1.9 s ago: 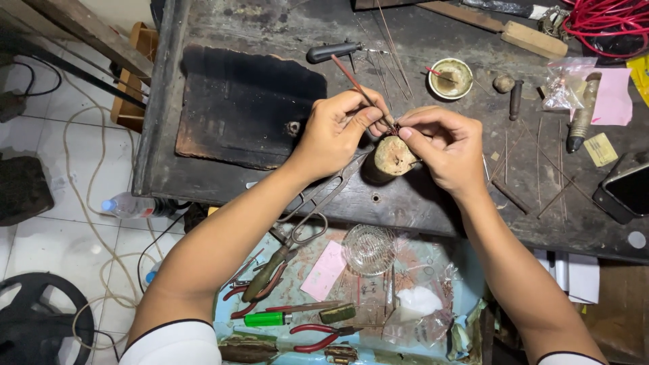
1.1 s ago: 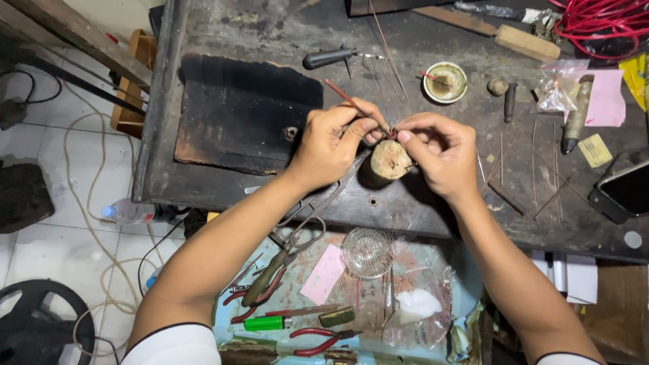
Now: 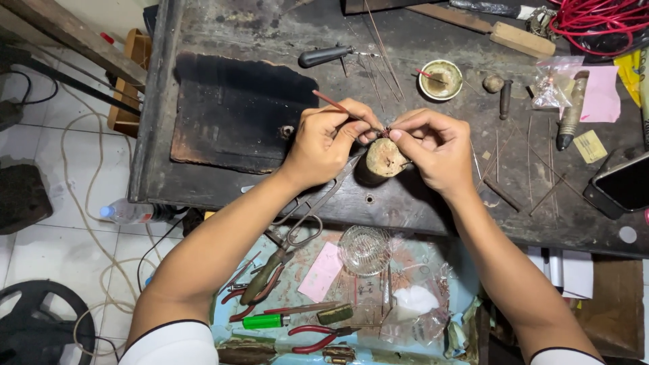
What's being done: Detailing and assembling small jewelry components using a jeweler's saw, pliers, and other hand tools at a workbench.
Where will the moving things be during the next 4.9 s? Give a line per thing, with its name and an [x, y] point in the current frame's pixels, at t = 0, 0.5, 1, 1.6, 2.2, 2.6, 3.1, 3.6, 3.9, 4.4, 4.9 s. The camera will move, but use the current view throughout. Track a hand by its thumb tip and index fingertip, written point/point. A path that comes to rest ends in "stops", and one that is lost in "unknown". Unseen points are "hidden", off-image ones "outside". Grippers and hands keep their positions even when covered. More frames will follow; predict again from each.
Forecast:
red-handled needle file: [349, 112] [349, 100] [349, 100] [351, 103] [349, 93] [351, 109] [348, 96] [349, 101] [351, 110] [347, 98] [348, 99]
left hand: [369, 117]/[378, 128] [367, 112]/[377, 115] [372, 111]/[382, 122] [369, 111]/[378, 124] [371, 107]/[379, 114] [370, 116]/[379, 124] [367, 107]/[376, 111] [368, 111]/[377, 117] [368, 116]/[377, 122] [366, 109]/[376, 114] [367, 112]/[376, 116]
right hand: [393, 131]/[397, 127] [393, 130]/[396, 120] [394, 132]/[396, 120] [402, 133]/[402, 121] [396, 133]/[400, 119] [395, 133]/[399, 120] [396, 130]/[401, 116] [393, 132]/[399, 126] [396, 133]/[401, 126] [395, 132]/[402, 112] [398, 133]/[400, 118]

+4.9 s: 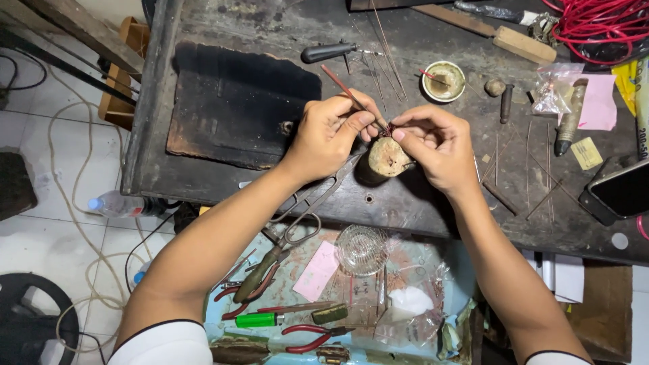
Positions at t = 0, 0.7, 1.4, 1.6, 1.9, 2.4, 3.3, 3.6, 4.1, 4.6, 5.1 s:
red-handled needle file: [354, 97] [356, 114] [354, 96] [354, 97] [355, 110] [359, 116] [342, 257] [365, 270] [376, 270] [369, 271] [368, 274]
small copper wire jewelry setting: [387, 130] [391, 131] [390, 129] [390, 130] [390, 130] [391, 130] [425, 195] [422, 219] [415, 225] [410, 229] [410, 231]
left hand: [372, 111]/[381, 116] [375, 119]/[383, 129] [370, 108]/[381, 112] [373, 110]/[381, 115] [374, 116]/[382, 123] [375, 119]/[383, 128] [372, 237]/[370, 230] [382, 266]/[388, 254] [395, 269]/[392, 258] [394, 260]/[386, 253] [394, 258]/[382, 256]
right hand: [400, 133]/[402, 119] [400, 132]/[402, 119] [403, 133]/[406, 119] [403, 134]/[405, 121] [402, 134]/[405, 121] [401, 135]/[404, 122] [427, 204]/[439, 194] [418, 226]/[435, 217] [410, 230]/[428, 226] stops

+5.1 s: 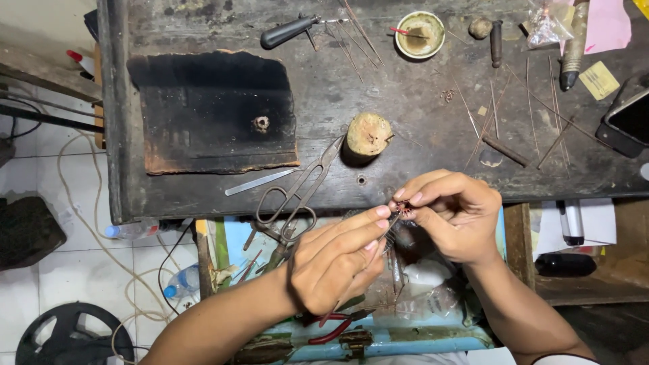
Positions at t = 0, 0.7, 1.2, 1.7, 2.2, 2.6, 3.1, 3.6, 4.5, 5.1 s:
left hand: [385, 246]/[371, 246] [386, 259]/[372, 254] [387, 261]/[374, 256] [386, 257]/[376, 253] [388, 251]/[377, 253] [385, 251]/[374, 250] [389, 265]/[375, 260] [389, 257]/[378, 254] [388, 249]/[380, 255] [384, 261]/[374, 258]

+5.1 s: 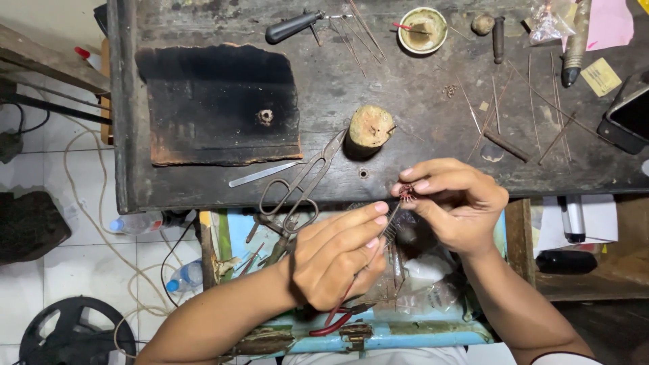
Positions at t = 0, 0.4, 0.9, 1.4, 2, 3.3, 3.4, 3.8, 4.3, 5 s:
left hand: [383, 248]/[374, 245] [384, 240]/[378, 237] [386, 235]/[372, 237] [381, 248]/[372, 243] [383, 245]/[373, 240] [381, 235]/[372, 243] [380, 234]/[371, 242] [380, 233]/[369, 241] [381, 228]/[377, 239] [380, 227]/[375, 234]
right hand: [403, 199]/[418, 191] [400, 200]/[419, 191] [406, 197]/[421, 195] [403, 197]/[413, 189] [397, 198]/[411, 189] [396, 198]/[408, 187] [392, 202]/[404, 186] [405, 196]/[414, 181] [401, 196]/[414, 186] [402, 192]/[416, 180]

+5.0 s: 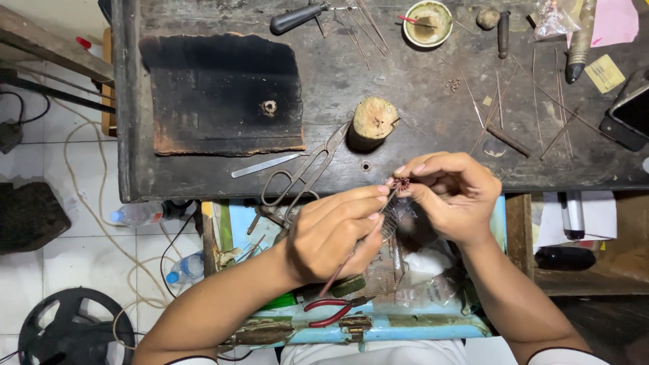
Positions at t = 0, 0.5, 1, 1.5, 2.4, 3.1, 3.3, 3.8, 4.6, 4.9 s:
red-handled needle file: [358, 244] [350, 232] [354, 243] [365, 248] stops
left hand: [384, 216]/[378, 223] [373, 208]/[366, 211] [381, 218]/[373, 223] [389, 224]/[383, 230] stops
right hand: [405, 183]/[419, 172] [407, 186]/[427, 167] [403, 189]/[428, 169] [399, 192]/[423, 170] [404, 191]/[422, 177] [392, 194]/[410, 186] [388, 195]/[403, 178] [400, 190]/[415, 166] [401, 196]/[423, 176] [401, 197]/[424, 178]

